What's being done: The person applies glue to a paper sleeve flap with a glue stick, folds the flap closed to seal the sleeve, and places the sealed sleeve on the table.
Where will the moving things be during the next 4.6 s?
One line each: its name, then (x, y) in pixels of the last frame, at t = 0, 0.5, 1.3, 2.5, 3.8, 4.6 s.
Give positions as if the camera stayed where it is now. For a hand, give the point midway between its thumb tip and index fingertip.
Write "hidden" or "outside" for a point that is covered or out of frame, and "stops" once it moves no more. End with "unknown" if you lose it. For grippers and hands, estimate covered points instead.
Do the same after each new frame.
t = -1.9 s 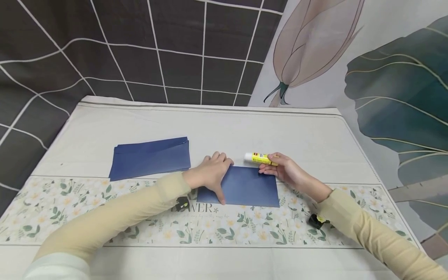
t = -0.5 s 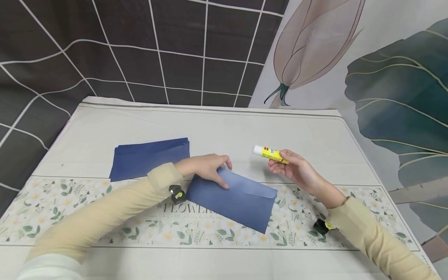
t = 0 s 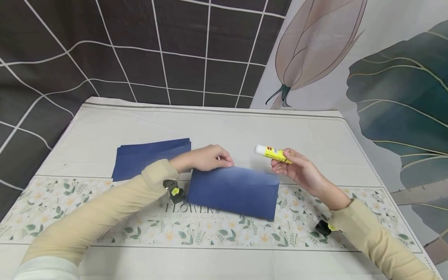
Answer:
blue paper sleeve: (234, 192) (202, 153) (155, 156) (154, 161) stops
yellow glue stick: (274, 154) (283, 147) (286, 157) (282, 161) (259, 164) (261, 165)
left hand: (233, 166) (201, 130) (153, 136) (161, 135) (254, 162) (253, 164)
right hand: (285, 155) (294, 149) (298, 159) (293, 163) (276, 169) (278, 172)

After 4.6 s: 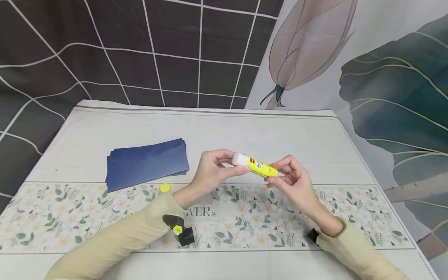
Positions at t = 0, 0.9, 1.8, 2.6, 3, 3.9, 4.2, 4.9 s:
yellow glue stick: (255, 166) (255, 169) (253, 164) (248, 174) (252, 177) (259, 173) (254, 175) (255, 175)
yellow glue stick cap: (165, 188) (165, 188) (165, 188) (165, 188) (165, 188) (173, 182) (211, 162) (235, 160)
left hand: (248, 165) (247, 168) (245, 166) (243, 171) (226, 170) (179, 182) (213, 162) (235, 159)
right hand: (273, 173) (272, 178) (273, 168) (262, 180) (261, 184) (267, 181) (263, 182) (263, 180)

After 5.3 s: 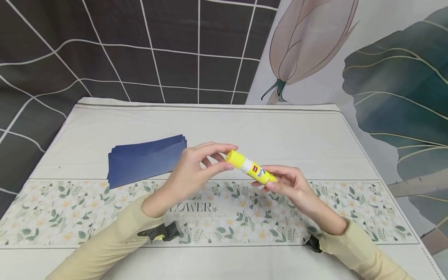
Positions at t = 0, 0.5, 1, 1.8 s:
yellow glue stick cap: (235, 159) (239, 162) (242, 165) (246, 168)
left hand: (237, 159) (242, 162) (246, 166) (248, 164)

